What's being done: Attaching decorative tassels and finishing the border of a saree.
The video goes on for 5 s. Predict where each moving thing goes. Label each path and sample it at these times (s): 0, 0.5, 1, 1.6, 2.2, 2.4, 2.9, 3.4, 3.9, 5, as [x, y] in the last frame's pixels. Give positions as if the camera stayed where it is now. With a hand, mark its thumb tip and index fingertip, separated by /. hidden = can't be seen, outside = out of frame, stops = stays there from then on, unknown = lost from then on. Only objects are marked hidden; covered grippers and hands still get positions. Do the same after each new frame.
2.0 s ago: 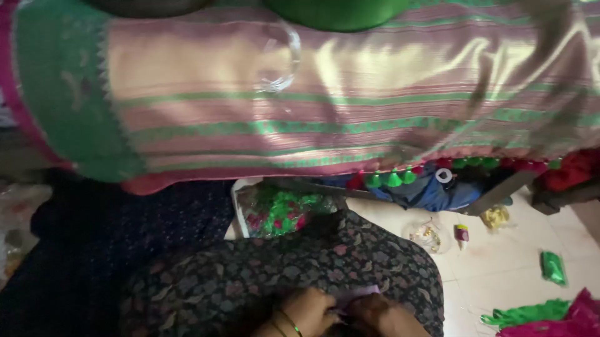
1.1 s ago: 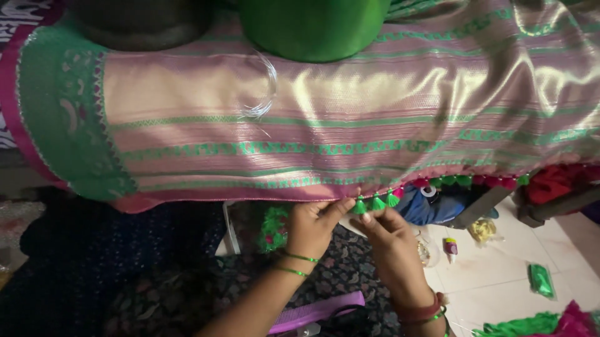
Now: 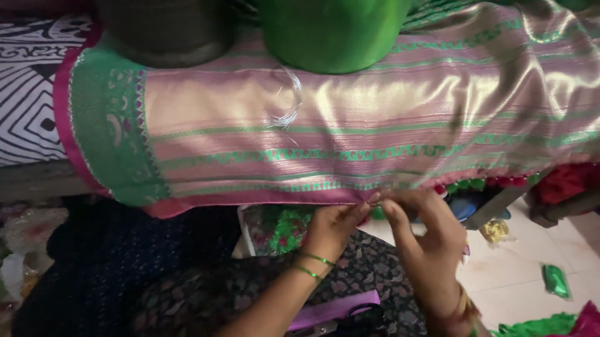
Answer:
pink and green silk saree: [330, 131] [342, 129] [328, 128] [320, 126] [320, 129] [316, 126] [315, 124] [328, 127] [329, 123] [318, 125]
magenta thread tassel: hidden hidden [367, 222] [362, 218] [365, 215] [364, 216] [364, 217] [355, 230] [360, 208] [357, 214]
left hand: [365, 208]/[368, 214] [353, 210]/[358, 213] [359, 204]/[367, 210] [353, 200]/[359, 203] [356, 206]/[364, 213] [355, 204]/[362, 211] [355, 204]/[363, 212] [363, 215]/[369, 208] [357, 210]/[364, 213] [350, 215]/[356, 212]
right hand: [387, 204]/[395, 194] [328, 173]/[326, 163] [409, 271]/[400, 270] [498, 257]/[500, 257] [369, 261]/[366, 227] [366, 260]/[370, 228] [379, 247]/[379, 241] [380, 222]/[371, 216] [376, 205]/[354, 192] [364, 223]/[362, 206]

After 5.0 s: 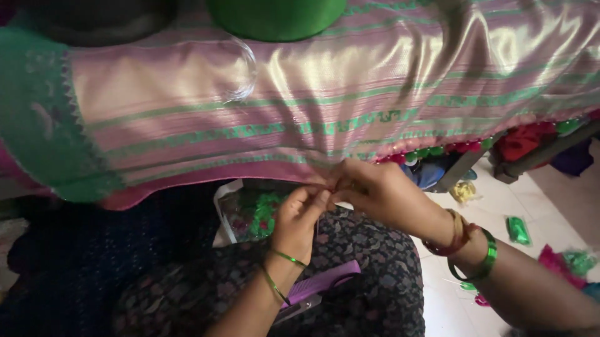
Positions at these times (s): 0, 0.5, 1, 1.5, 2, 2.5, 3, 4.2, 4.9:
pink and green silk saree: [286, 108] [288, 108] [289, 107] [298, 110] [298, 107] [293, 109] [300, 112] stops
magenta thread tassel: [330, 192] [330, 192] hidden hidden hidden [315, 190] [342, 192] [337, 196] [334, 188]
left hand: [325, 194]/[330, 191] [325, 196]/[329, 194] [320, 196]/[320, 197] [329, 198]/[330, 191] [328, 194]/[328, 193] [328, 189]/[323, 186] [337, 194]/[337, 193] [316, 185]/[328, 201] [338, 197]/[333, 199]
right hand: [337, 200]/[334, 184] [339, 199]/[340, 189] [319, 190]/[302, 183] [337, 194]/[336, 177] [359, 204]/[337, 193] [339, 177]/[336, 163] [355, 192]/[351, 186] [346, 190]/[340, 191] [343, 188]/[343, 186]

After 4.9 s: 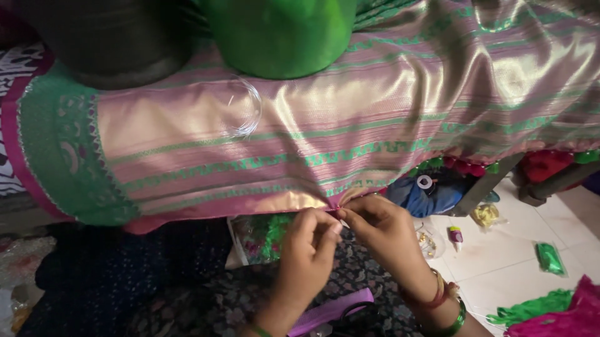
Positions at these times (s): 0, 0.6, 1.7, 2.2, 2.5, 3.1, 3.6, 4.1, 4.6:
magenta thread tassel: [335, 214] [335, 217] [343, 228] [337, 223] [335, 223] [333, 229] [333, 229] [332, 211] [332, 221]
left hand: [338, 225]/[333, 227] [338, 229]/[337, 221] [337, 230]/[338, 229] [348, 236]/[343, 232] [349, 242]/[337, 235] [322, 225]/[328, 215] [326, 216]/[322, 218] [337, 222]/[330, 217] [329, 228]/[326, 223]
right hand: [344, 215]/[345, 212] [364, 240]/[359, 229] [348, 234]/[345, 220] [357, 208]/[358, 201] [348, 229]/[348, 223] [356, 227]/[352, 219] [357, 232]/[341, 219] [346, 239]/[343, 225] [339, 227]/[339, 209]

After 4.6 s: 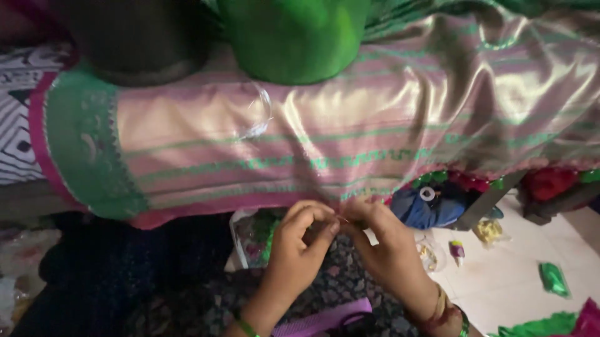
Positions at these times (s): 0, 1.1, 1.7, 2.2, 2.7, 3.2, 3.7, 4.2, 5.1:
pink and green silk saree: [309, 142] [309, 137] [305, 136] [303, 135] [298, 134] [304, 135] [299, 131] [301, 130] [290, 134]
black-handled scissors: [349, 326] [349, 326] [349, 326] [349, 326] [349, 326] [392, 330] [422, 295] [408, 266] outside
magenta thread tassel: [339, 220] [338, 213] [340, 217] [335, 225] [335, 219] [341, 209] stops
left hand: [336, 227]/[334, 222] [341, 229]/[337, 224] [341, 228]/[338, 222] [323, 211]/[321, 213] [331, 231]/[329, 230] [339, 213]/[337, 213] [334, 213]/[332, 215] [328, 218]/[324, 220] [271, 243]/[272, 236]
right hand: [346, 226]/[347, 207] [357, 225]/[356, 211] [360, 228]/[355, 217] [357, 221]/[357, 219] [355, 313]/[342, 295] outside/[424, 325] outside/[436, 325] [431, 315]/[438, 308] [379, 330]/[366, 305]

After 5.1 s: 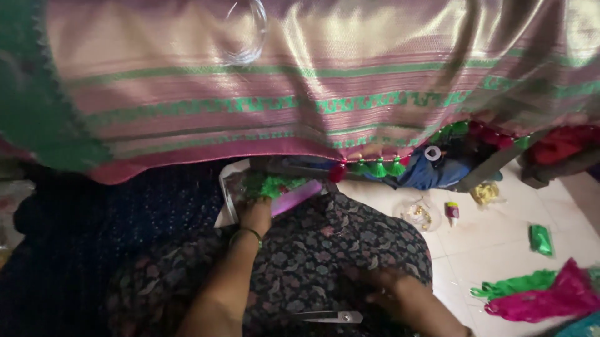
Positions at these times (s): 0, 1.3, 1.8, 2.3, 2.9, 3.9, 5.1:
purple plastic comb: [294, 198] [294, 198] [294, 198] [296, 201] [319, 206] [314, 244] [295, 258]
left hand: [266, 209]/[268, 203] [270, 228]/[265, 220] [261, 213]/[259, 203] [271, 210]/[274, 201] [269, 245]/[258, 236] [251, 205]/[241, 204] [260, 161]/[256, 156]
right hand: [374, 302]/[363, 276] [315, 233]/[328, 232] [321, 226]/[323, 220] [322, 202]/[317, 187] [351, 211]/[350, 206] [337, 234]/[336, 226] [344, 259]/[335, 246]

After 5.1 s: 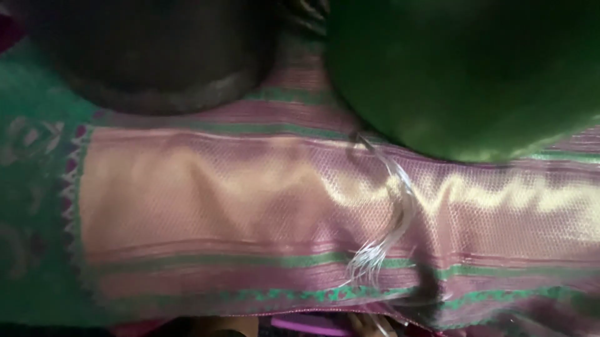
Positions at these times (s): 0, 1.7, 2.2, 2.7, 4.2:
purple plastic comb: [309, 327] [338, 308] outside outside outside
magenta thread tassel: [411, 279] [411, 279] [411, 279] [411, 279] [408, 263]
left hand: [284, 208]/[280, 201] [267, 304]/[258, 297] unknown
right hand: [359, 326]/[350, 309] [366, 312]/[369, 292] outside outside outside

